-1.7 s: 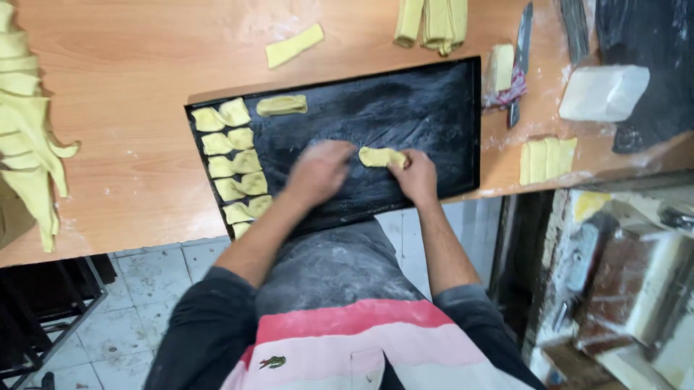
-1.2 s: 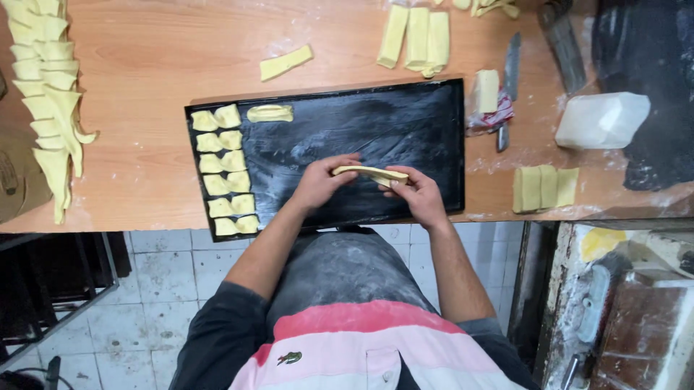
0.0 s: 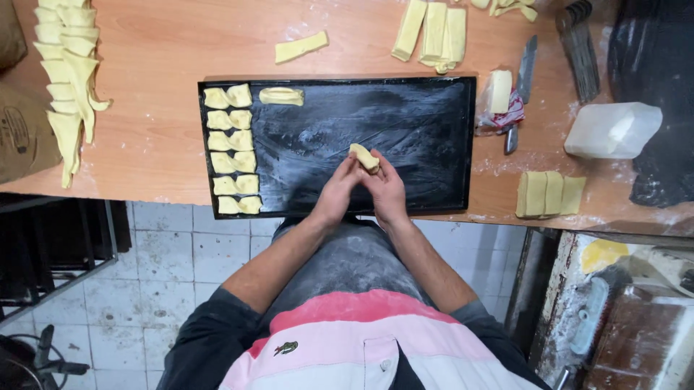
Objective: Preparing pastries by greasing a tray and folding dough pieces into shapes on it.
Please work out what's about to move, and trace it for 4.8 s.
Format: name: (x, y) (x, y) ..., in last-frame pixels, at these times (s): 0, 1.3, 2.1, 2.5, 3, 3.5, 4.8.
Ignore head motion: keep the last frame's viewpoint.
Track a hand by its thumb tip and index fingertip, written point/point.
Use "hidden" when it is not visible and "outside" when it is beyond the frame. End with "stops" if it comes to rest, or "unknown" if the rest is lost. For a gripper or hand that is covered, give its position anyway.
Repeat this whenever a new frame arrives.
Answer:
yellow dough strip: (364, 157) (283, 110) (287, 114) stops
yellow dough strip: (409, 29) (409, 29) (409, 29) (407, 30) (348, 105) (327, 175) (299, 162)
left hand: (357, 174)/(355, 156) (273, 118)/(278, 108) (271, 126)/(268, 115) (295, 156)/(288, 132) (339, 123)/(334, 111) (303, 183)/(314, 176) (289, 167)/(289, 161)
right hand: (363, 171)/(372, 151) (295, 122)/(295, 101) (311, 126)/(313, 110) (410, 58)/(414, 44) (371, 89)/(358, 85) (355, 177)/(352, 176) (308, 171)/(306, 159)

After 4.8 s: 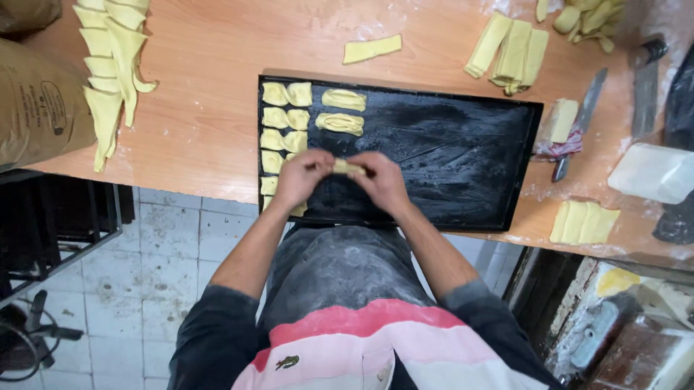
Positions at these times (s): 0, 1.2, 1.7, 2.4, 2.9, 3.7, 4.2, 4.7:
yellow dough strip: (346, 167) (338, 139) stops
yellow dough strip: hidden (470, 40) (480, 24) (455, 114) (418, 145) (399, 202) (356, 278) (355, 215)
yellow dough strip: hidden hidden hidden (444, 111) (409, 132) (416, 154) stops
left hand: (331, 168)/(332, 162) (331, 156)/(330, 137) (362, 152)/(361, 128) (433, 121)/(432, 110) (405, 158)/(401, 140) (389, 206)/(396, 188) (320, 286)/(339, 266) (328, 225)/(333, 205)
right hand: (352, 175)/(350, 162) (465, 64)/(473, 46) (471, 37)/(477, 35) (478, 109)/(468, 109) (426, 146)/(435, 139) (414, 204)/(418, 193) (399, 290)/(394, 254) (384, 227)/(388, 205)

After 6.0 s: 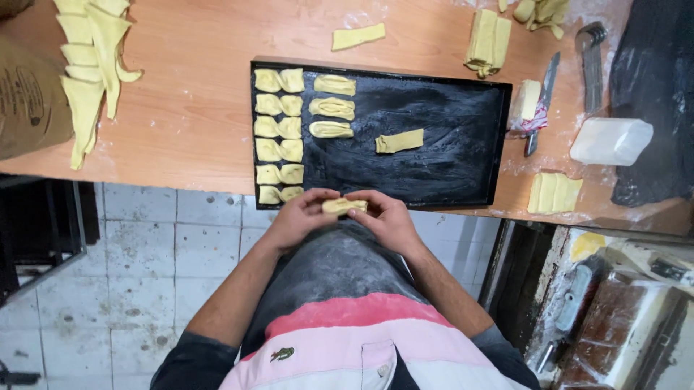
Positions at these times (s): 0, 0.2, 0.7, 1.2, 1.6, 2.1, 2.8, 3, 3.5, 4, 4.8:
yellow dough strip: (344, 206) (341, 174) (339, 144) (342, 149) stops
yellow dough strip: (399, 141) (399, 141) (399, 141) (406, 133) (404, 137) (399, 144) (457, 163) (430, 182) (385, 229) (392, 247) (410, 139)
left hand: (334, 218)/(336, 196) (327, 179)/(329, 165) (324, 150)/(324, 139) (327, 156)/(326, 127) (394, 146)/(383, 138) (390, 147)/(394, 141) (431, 171)/(425, 152) (420, 184)/(425, 175) (353, 224)/(367, 219) (348, 247)/(363, 236) (373, 148)/(379, 139)
right hand: (350, 213)/(349, 199) (355, 184)/(355, 170) (351, 157)/(352, 141) (389, 140)/(406, 137) (408, 138)/(412, 139) (424, 135)/(410, 133) (480, 165)/(473, 154) (454, 189)/(456, 178) (419, 256)/(414, 231) (423, 250)/(414, 238) (417, 167)/(415, 147)

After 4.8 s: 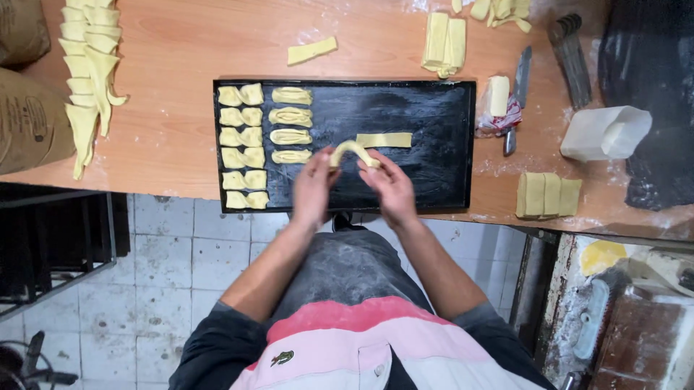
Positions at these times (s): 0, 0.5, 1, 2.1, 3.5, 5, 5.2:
yellow dough strip: (351, 146) (330, 196) (304, 183) stops
yellow dough strip: (384, 140) (384, 140) (384, 140) (376, 173) (356, 191) (313, 196) (319, 204)
left hand: (322, 157)/(332, 150) (325, 203)/(326, 189) (295, 188)/(293, 181) (359, 174)/(362, 171) (342, 193)/(349, 184) (263, 184)/(277, 179) (311, 216)/(318, 195)
right hand: (367, 173)/(368, 156) (338, 205)/(332, 188) (319, 189)/(319, 178) (385, 173)/(382, 161) (378, 194)/(374, 182) (374, 214)/(375, 197) (329, 214)/(341, 192)

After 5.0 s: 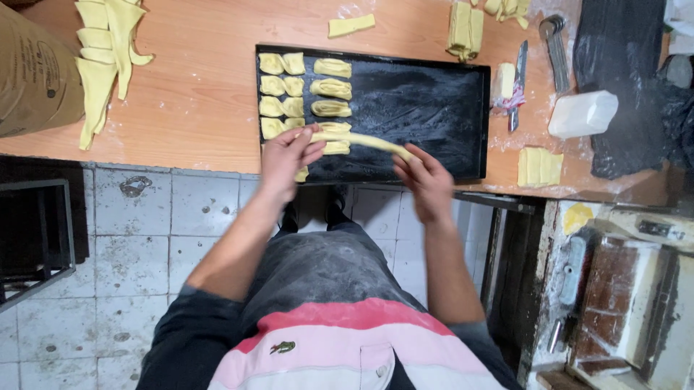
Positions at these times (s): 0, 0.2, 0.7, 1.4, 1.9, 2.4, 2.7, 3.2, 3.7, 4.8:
yellow dough strip: (362, 139) (364, 149) (377, 163) (330, 178) (328, 160) (324, 166) (333, 159) stops
wide yellow dough piece: (530, 167) (530, 167) (530, 167) (530, 167) (530, 167) (530, 167) (530, 167) (508, 157) (501, 122) (442, 113)
left hand: (308, 131)/(317, 129) (357, 161)/(354, 146) (362, 161)/(367, 150) (314, 187)/(310, 178) (314, 168)/(314, 161) (304, 174)/(305, 164) (310, 169)/(309, 159) (385, 157)/(385, 144) (479, 139)/(480, 126) (410, 107)/(412, 107)
right hand: (412, 158)/(407, 146) (365, 163)/(372, 145) (386, 175)/(382, 160) (346, 186)/(341, 174) (339, 168)/(340, 155) (337, 176)/(339, 153) (382, 168)/(388, 149) (510, 165)/(504, 169) (483, 139)/(484, 135) (452, 154)/(443, 144)

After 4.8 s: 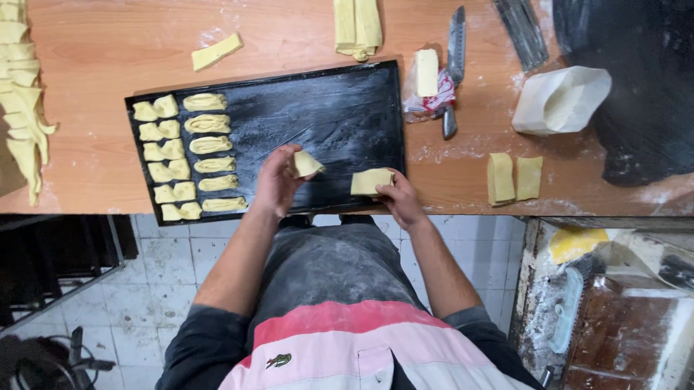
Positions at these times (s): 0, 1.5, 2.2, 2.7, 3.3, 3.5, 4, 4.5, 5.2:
wide yellow dough piece: (307, 165) (243, 90) (241, 90) (241, 103) (249, 99) stops
wide yellow dough piece: (372, 182) (382, 179) (382, 179) (382, 179) (364, 174) (362, 175) (368, 171) (367, 171) (394, 173)
wide yellow dough piece: hidden hidden hidden hidden hidden hidden hidden (364, 182) (351, 171)
left hand: (288, 151)/(297, 148) (253, 100)/(249, 91) (253, 128)/(256, 115) (242, 139)/(248, 117) (332, 186)/(335, 177) (344, 191)/(342, 182) (351, 188)/(350, 178) (347, 178)/(345, 170) (345, 185)/(333, 147)
right hand: (380, 185)/(379, 169) (276, 109)/(276, 98) (270, 112)/(263, 97) (317, 134)/(315, 124) (344, 187)/(354, 177) (349, 184)/(354, 178) (361, 185)/(365, 178) (388, 175)/(385, 174) (392, 170)/(398, 159)

